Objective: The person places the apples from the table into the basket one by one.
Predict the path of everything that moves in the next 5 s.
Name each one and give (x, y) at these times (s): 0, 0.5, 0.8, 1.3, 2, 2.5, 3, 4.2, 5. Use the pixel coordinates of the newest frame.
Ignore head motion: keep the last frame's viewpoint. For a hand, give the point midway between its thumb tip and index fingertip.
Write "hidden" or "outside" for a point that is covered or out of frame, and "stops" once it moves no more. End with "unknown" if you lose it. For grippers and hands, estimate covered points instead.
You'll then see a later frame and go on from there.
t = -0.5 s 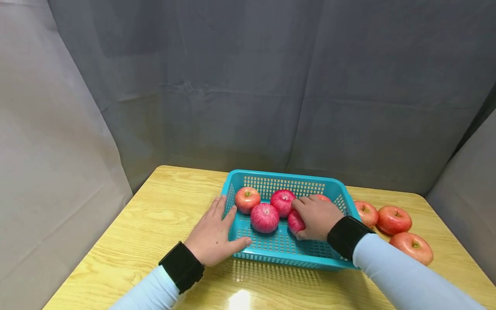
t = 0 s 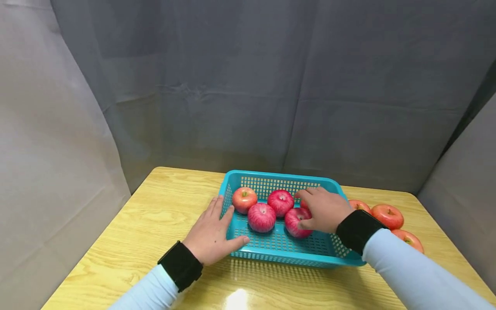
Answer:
red-yellow apple: (359, 209) (359, 209) (359, 209) (359, 209) hidden hidden (359, 205) (335, 223) (322, 239)
right hand: (303, 209) (321, 203) (337, 197) (353, 200) (346, 204) (345, 208) (357, 203) (333, 220) (319, 237)

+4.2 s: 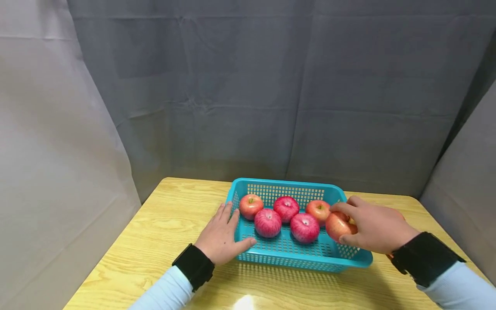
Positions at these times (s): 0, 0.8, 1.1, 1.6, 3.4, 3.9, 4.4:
red-yellow apple: (339, 226) (328, 243) (324, 245) (325, 246) (329, 248) stops
right hand: (337, 224) (324, 241) (326, 243) (324, 243) (383, 230) unknown

